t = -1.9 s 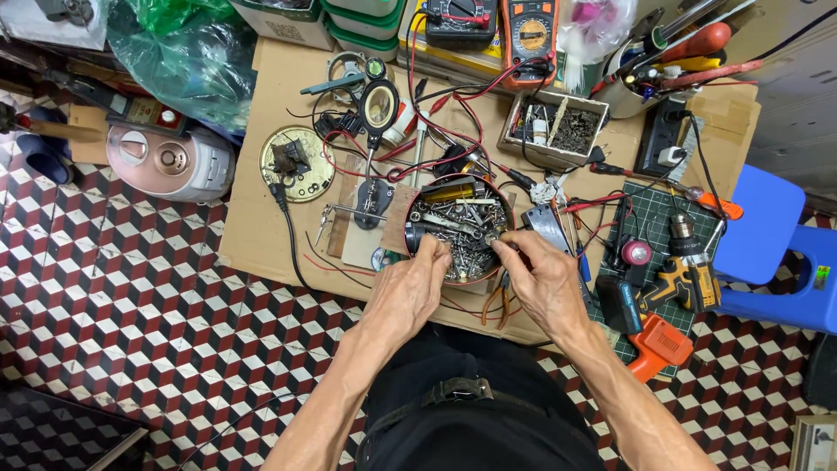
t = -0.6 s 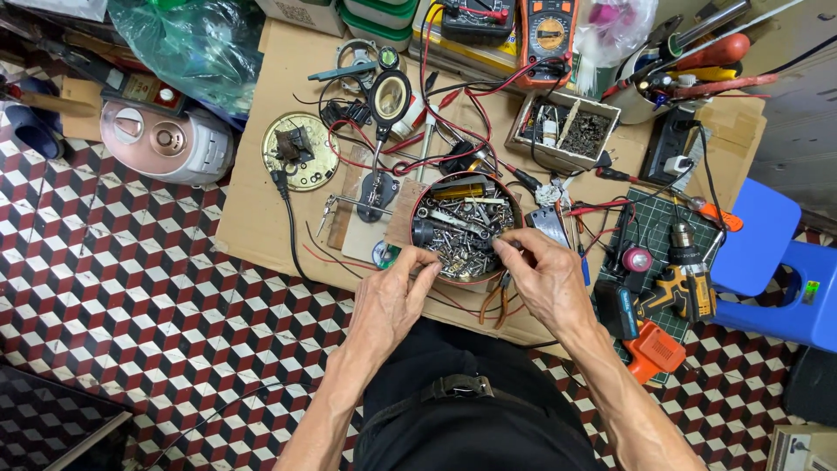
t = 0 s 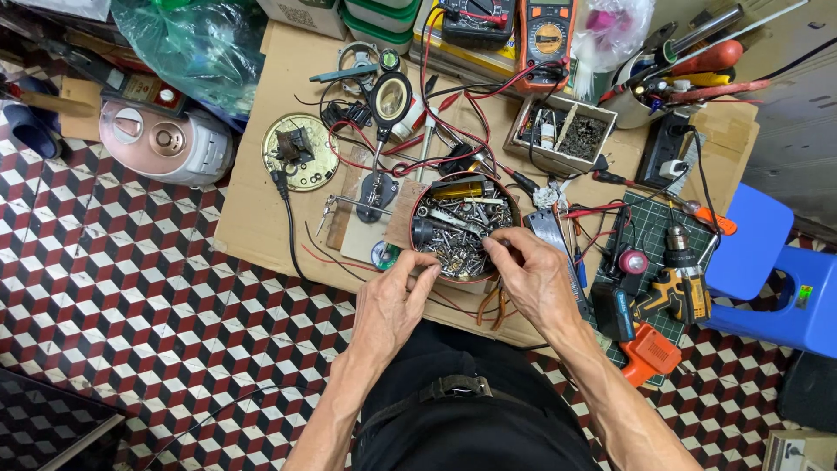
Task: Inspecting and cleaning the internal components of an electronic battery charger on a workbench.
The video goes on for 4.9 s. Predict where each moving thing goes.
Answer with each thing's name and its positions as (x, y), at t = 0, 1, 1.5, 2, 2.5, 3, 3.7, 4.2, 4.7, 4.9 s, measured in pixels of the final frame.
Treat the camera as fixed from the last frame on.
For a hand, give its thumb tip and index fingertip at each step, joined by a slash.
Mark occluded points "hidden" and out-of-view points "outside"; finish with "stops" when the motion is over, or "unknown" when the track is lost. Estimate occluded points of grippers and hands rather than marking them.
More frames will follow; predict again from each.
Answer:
left hand: (436, 273)/(431, 262) (432, 275)/(429, 262) (415, 271)/(417, 254) (416, 273)/(418, 249) (419, 275)/(421, 260) (430, 285)/(424, 273) stops
right hand: (489, 245)/(493, 239) (484, 248)/(486, 244) (508, 239)/(505, 236) (483, 244)/(485, 239) (480, 243)/(483, 240) (474, 247)/(478, 241) (476, 242)/(479, 237) (463, 247)/(465, 243) (485, 244)/(490, 236) (517, 251)/(519, 240)

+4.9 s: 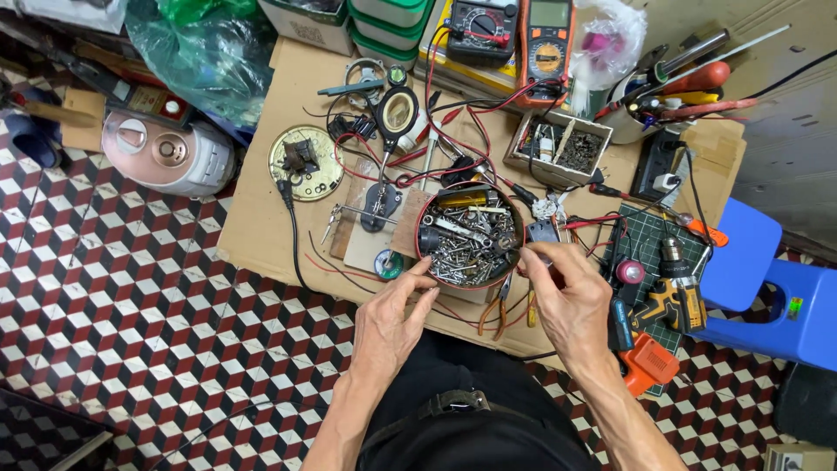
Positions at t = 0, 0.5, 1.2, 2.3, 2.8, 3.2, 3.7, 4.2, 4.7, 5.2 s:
left hand: (433, 294)/(427, 281) (484, 269)/(488, 256) (454, 305)/(458, 291) (452, 294)/(457, 283) (454, 292)/(458, 278) (459, 293)/(462, 277) (458, 264)/(471, 250) (479, 276)/(493, 262) (453, 280)/(460, 265) (454, 281)/(458, 268)
right hand: (522, 257)/(523, 246) (524, 288)/(529, 278) (531, 263)/(536, 257) (526, 262)/(530, 260) (498, 263)/(502, 258) (514, 273)/(522, 266) (480, 284)/(487, 278) (496, 287)/(504, 281) (520, 285)/(530, 282) (464, 300)/(477, 291)

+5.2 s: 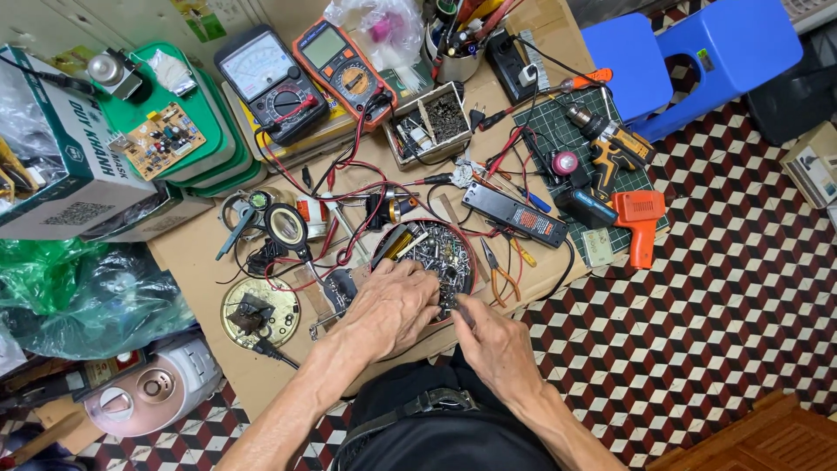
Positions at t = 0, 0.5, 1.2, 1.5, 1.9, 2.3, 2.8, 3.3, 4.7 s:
left hand: (435, 314)/(428, 303) (443, 306)/(438, 294) (435, 321)/(426, 309) (430, 318)/(421, 305) (434, 299)/(424, 285) (433, 297)/(423, 283) (432, 301)/(423, 284) (431, 300)/(423, 285) (432, 290)/(420, 281)
right hand: (457, 317)/(460, 300) (451, 327)/(458, 301) (469, 300)/(469, 283) (468, 314)/(464, 295) (460, 256)/(458, 239) (469, 275)/(465, 262) (462, 264)/(458, 251) (464, 257)/(460, 245) (471, 248)/(467, 239)

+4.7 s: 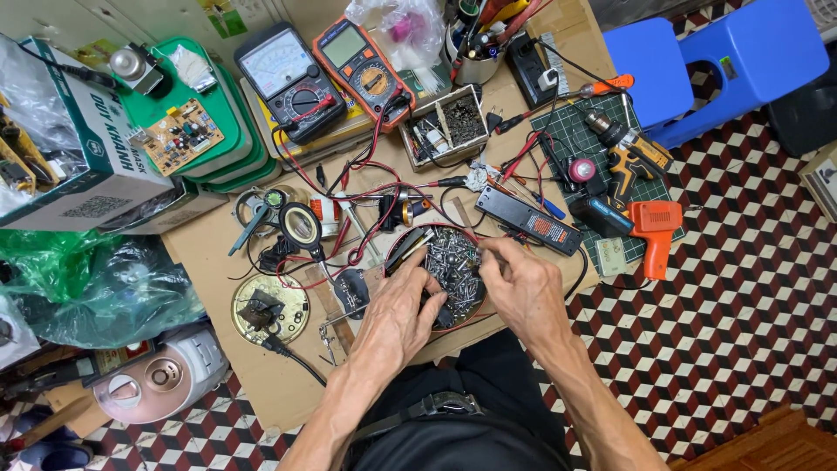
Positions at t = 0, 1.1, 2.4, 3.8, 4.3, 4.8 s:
round red tin of screws: (435, 275) (435, 275) (435, 275) (435, 275) (417, 281) (421, 271)
left hand: (443, 299)/(432, 289) (442, 299)/(432, 289) (440, 303)/(431, 291) (414, 335)/(380, 296) (385, 325)/(362, 303) (377, 318)/(359, 288)
right hand: (486, 258)/(482, 249) (485, 261)/(487, 247) (477, 261)/(478, 250) (483, 294)/(479, 285) (472, 283)/(469, 281) (470, 251)/(468, 248)

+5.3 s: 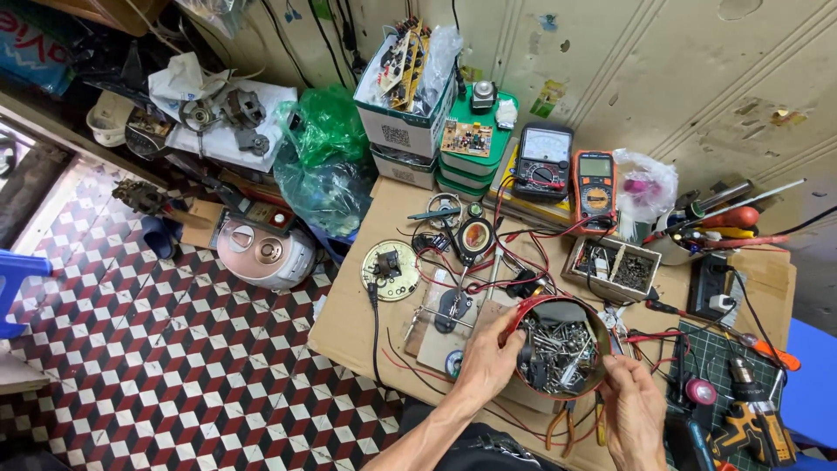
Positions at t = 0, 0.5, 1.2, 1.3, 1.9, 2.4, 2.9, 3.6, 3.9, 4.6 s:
round red tin of screws: (560, 347) (378, 262) (386, 209) (387, 208) (394, 208) stops
black charger body with cord: (624, 375) (624, 375) (624, 375) (624, 375) (624, 375) (624, 375) (646, 401) (604, 355) (539, 348) (538, 347)
black charger cover with orange label: (624, 375) (624, 375) (624, 375) (624, 375) (624, 375) (624, 375) (646, 400) (604, 352) (539, 346) (538, 345)
left hand: (519, 335)/(515, 307) (340, 285)/(342, 268) (368, 226)/(364, 216) (366, 227)/(365, 220) (410, 278)/(416, 281) (631, 419)/(621, 414) (637, 389)/(628, 392) (597, 347)/(582, 348) (533, 343)/(519, 343) (531, 344)/(515, 342)
right hand: (611, 363)/(610, 358) (538, 310)/(538, 307) (630, 418)/(628, 414) (637, 411)/(635, 408) (701, 434)/(696, 428) outside outside (754, 410)/(737, 398) (637, 379)/(630, 371) (611, 377)/(608, 373)

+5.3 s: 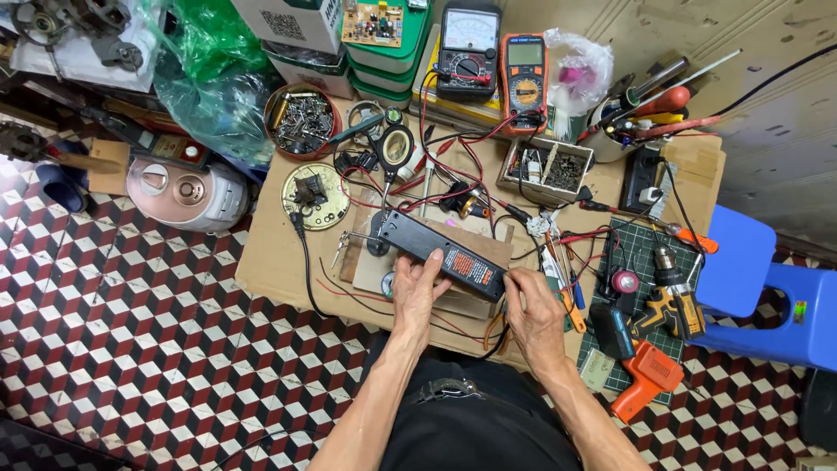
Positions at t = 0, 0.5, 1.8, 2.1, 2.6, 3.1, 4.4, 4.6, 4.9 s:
black charger body with cord: (442, 256) (439, 262) (436, 261) (444, 261) (448, 263) (429, 260) (468, 264) (464, 269) (456, 268)
black charger cover with orange label: (442, 254) (439, 259) (436, 258) (445, 260) (448, 261) (429, 259) (476, 261) (457, 221) (339, 249)
left hand: (437, 254)/(428, 250) (434, 261)/(427, 250) (430, 258)/(421, 271) (438, 261)/(438, 288) (443, 277)/(449, 287) (345, 230)/(355, 229) (465, 284)/(477, 242) (444, 252)/(441, 207) (352, 231)/(368, 245)
right hand: (508, 281)/(512, 273) (533, 276)/(531, 271) (524, 309)/(511, 311) (540, 287)/(529, 290) (513, 283)/(504, 279) (387, 250)/(388, 232) (536, 290)/(531, 275) (533, 291)/(528, 276) (532, 285)/(526, 273)

